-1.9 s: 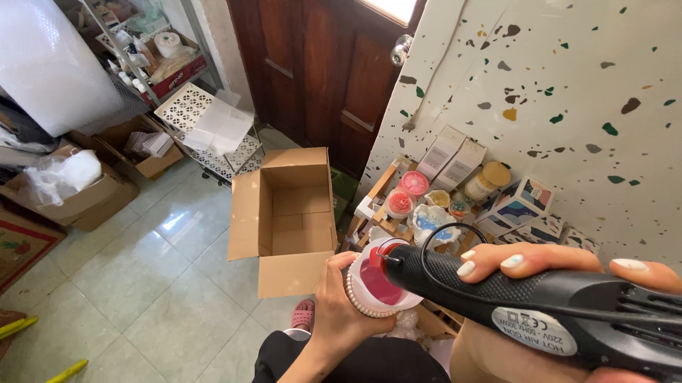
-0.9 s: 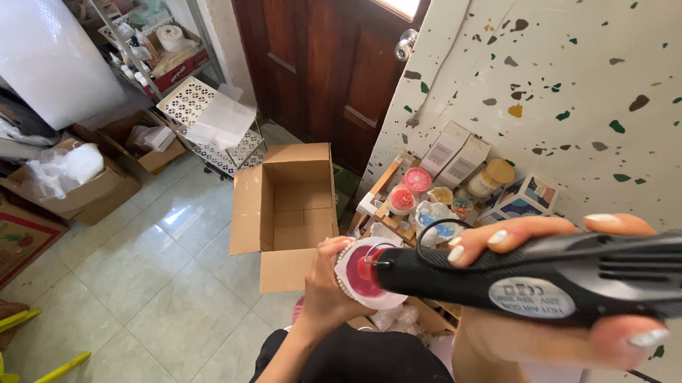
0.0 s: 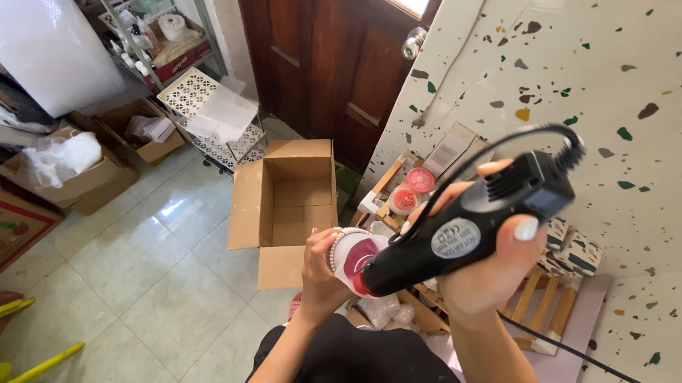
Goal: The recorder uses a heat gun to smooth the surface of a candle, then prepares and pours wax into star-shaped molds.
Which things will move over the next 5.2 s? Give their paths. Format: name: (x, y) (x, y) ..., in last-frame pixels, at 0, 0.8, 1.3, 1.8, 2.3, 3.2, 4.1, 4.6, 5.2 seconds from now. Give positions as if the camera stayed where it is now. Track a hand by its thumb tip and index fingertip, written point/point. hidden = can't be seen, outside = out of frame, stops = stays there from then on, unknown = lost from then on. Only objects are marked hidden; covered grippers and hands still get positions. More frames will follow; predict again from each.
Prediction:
black heat gun: (464, 229) (433, 209) (420, 195) (405, 195) (409, 202) (412, 220) (414, 224) (422, 223) (464, 234)
white pouring cup of pink wax: (359, 262) (359, 264) (363, 265) (362, 265) (360, 265) (354, 266) (351, 269) (345, 269) (344, 266)
left hand: (372, 268)/(335, 235) (377, 277)/(337, 237) (379, 282)/(339, 239) (380, 283)/(338, 237) (375, 278)/(335, 238) (364, 265)/(329, 238) (361, 264)/(328, 240) (361, 263)/(323, 241) (364, 265)/(322, 241)
right hand: (531, 224)/(482, 176) (457, 174)/(438, 147) (422, 174)/(417, 149) (406, 173)/(402, 148) (412, 193)/(407, 162) (420, 243)/(414, 183) (427, 240)/(412, 177) (449, 228)/(422, 179) (538, 250)/(484, 192)

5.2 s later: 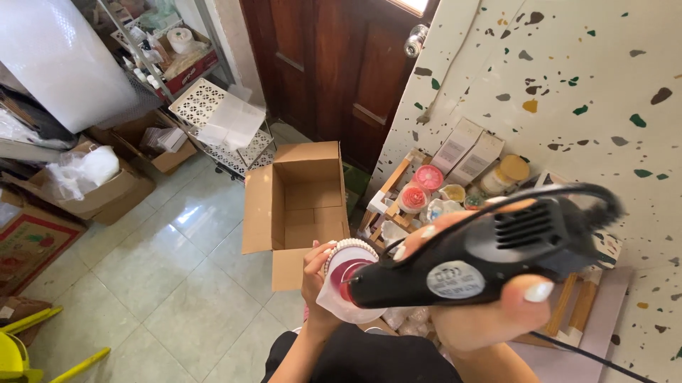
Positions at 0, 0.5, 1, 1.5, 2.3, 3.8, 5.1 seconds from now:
black heat gun: (469, 261) (474, 263) (457, 237) (456, 227) (456, 231) (368, 203) (385, 201)
white pouring cup of pink wax: (350, 280) (351, 274) (352, 269) (351, 269) (360, 263) stops
left hand: (370, 278)/(328, 254) (373, 276)/(330, 249) (378, 280)/(334, 245) (378, 278)/(333, 245) (375, 286)/(334, 245) stops
right hand: (545, 285)/(492, 216) (555, 306)/(522, 208) (537, 254)/(496, 184) (535, 237)/(489, 175) (511, 246)/(500, 178) (347, 219)/(366, 167) (376, 183)/(377, 155)

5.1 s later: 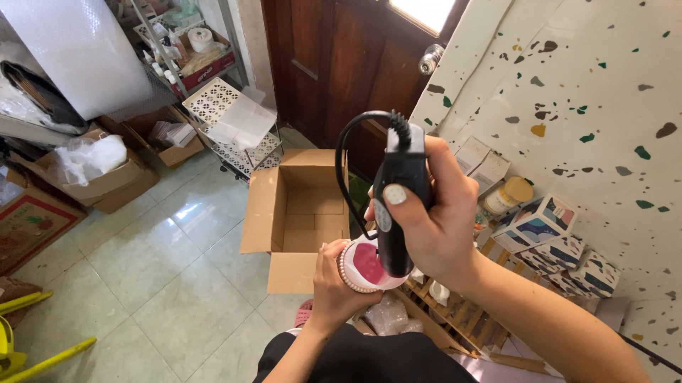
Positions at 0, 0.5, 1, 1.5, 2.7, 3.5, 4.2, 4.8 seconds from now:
black heat gun: (400, 200) (427, 197) (443, 189) (442, 189) (441, 184) (442, 180) (475, 206) (450, 199)
right hand: (392, 182)/(394, 157) (444, 156)/(432, 143) (489, 136)/(461, 133) (495, 139)/(459, 137) (497, 135)/(463, 140) (503, 132)/(468, 140) (538, 209)/(526, 173) (468, 205)/(462, 163)

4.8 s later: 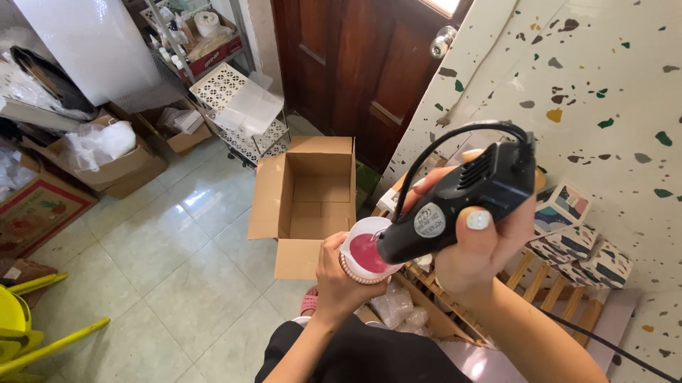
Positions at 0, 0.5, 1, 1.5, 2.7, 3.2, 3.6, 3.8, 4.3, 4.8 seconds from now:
black heat gun: (458, 202) (465, 190) (463, 194) (466, 206) (460, 234) (454, 228) (462, 225) (462, 220) (473, 217) (464, 211)
right hand: (478, 211)/(472, 164) (489, 196)/(481, 153) (488, 198)/(478, 156) (490, 218)/(481, 166) (482, 262)/(472, 196) (480, 253)/(464, 193) (492, 245)/(480, 183) (492, 239)/(480, 179) (506, 233)/(493, 172) (492, 231)/(488, 170)

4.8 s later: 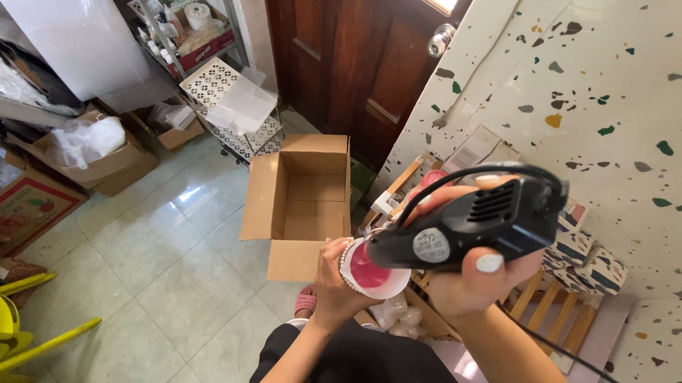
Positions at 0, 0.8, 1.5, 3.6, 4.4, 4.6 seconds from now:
black heat gun: (464, 227) (485, 239) (552, 250) hidden hidden hidden
white pouring cup of pink wax: (372, 268) (373, 265) (376, 267) outside outside outside
left hand: (392, 287)/(346, 244) (389, 288)/(348, 243) (387, 290)/(351, 246) outside outside outside
right hand: (491, 251)/(490, 183) (512, 258)/(508, 200) (634, 272)/(613, 215) unknown

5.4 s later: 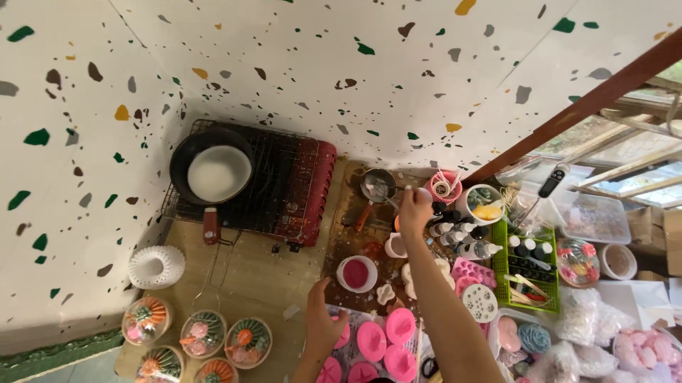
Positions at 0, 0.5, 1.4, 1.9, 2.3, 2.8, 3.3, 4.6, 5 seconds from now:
white pouring cup of pink wax: (357, 273) (355, 277) (355, 277) (352, 276) (355, 288) stops
metal spoon: (388, 198) (363, 278) (348, 281) (347, 282) (366, 286) stops
left hand: (342, 309)/(326, 279) (335, 298)/(330, 279) (340, 299)/(340, 274) (338, 303)/(340, 284) (326, 308)/(346, 299) (366, 335)/(394, 323) outside/(425, 368) outside (386, 336)/(392, 320)
right hand: (412, 189)/(408, 194) (398, 274)/(397, 265) (357, 283)/(356, 276) (355, 280)/(356, 273) (387, 283)/(390, 274) (397, 375)/(407, 356) outside outside outside

